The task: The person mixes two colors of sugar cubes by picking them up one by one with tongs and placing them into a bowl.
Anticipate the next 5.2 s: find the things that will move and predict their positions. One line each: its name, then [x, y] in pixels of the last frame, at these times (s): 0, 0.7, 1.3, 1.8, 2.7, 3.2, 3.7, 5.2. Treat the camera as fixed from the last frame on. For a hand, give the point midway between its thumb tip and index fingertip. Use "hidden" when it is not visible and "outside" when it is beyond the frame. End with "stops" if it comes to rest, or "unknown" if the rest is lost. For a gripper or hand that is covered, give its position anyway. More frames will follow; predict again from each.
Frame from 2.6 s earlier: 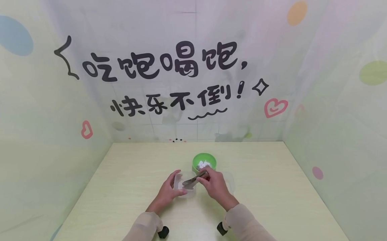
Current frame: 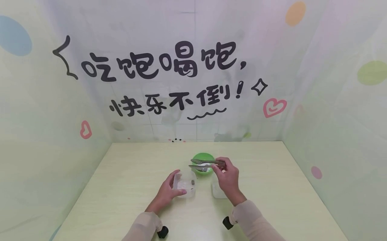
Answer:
metal tongs: [207, 164] [198, 173] [196, 177] [195, 179] [194, 178] [194, 179] [195, 178] [210, 161]
brown sugar cube: [192, 188] [192, 188] hidden hidden hidden hidden hidden [197, 163]
right hand: [208, 163] [200, 168] [194, 172] [191, 173] [191, 173] [189, 174] [192, 173] [212, 158]

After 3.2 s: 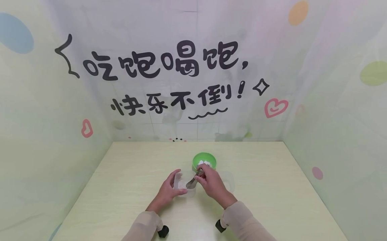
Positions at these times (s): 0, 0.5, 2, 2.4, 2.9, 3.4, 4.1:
metal tongs: [195, 179] [196, 177] [212, 161] [215, 160] [213, 161] [204, 167] [196, 176]
right hand: [190, 174] [193, 173] [213, 158] [216, 157] [215, 158] [206, 163] [194, 169]

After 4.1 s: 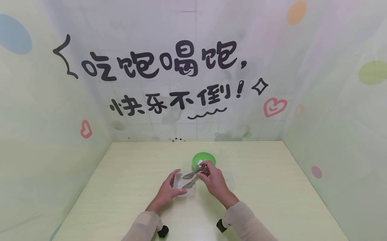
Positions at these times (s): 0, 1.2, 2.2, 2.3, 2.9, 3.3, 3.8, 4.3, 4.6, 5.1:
metal tongs: [195, 175] [194, 177] [194, 177] [194, 175] [197, 169] [200, 166] [206, 164] [210, 161] stops
brown sugar cube: hidden hidden hidden hidden [186, 175] [187, 169] [192, 165] [198, 163] [200, 162] hidden
right hand: [193, 169] [188, 171] [191, 171] [192, 170] [196, 164] [201, 161] [207, 160] [211, 159] stops

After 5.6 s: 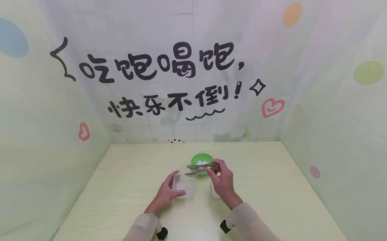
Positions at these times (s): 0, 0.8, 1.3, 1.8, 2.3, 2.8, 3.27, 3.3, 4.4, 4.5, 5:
metal tongs: [203, 169] [207, 170] [216, 168] [229, 168] [235, 167] [237, 168] [238, 169] [238, 169] [235, 170] stops
right hand: [203, 165] [209, 169] [221, 170] [231, 171] [237, 172] [238, 172] [239, 172] [239, 172] [237, 175] stops

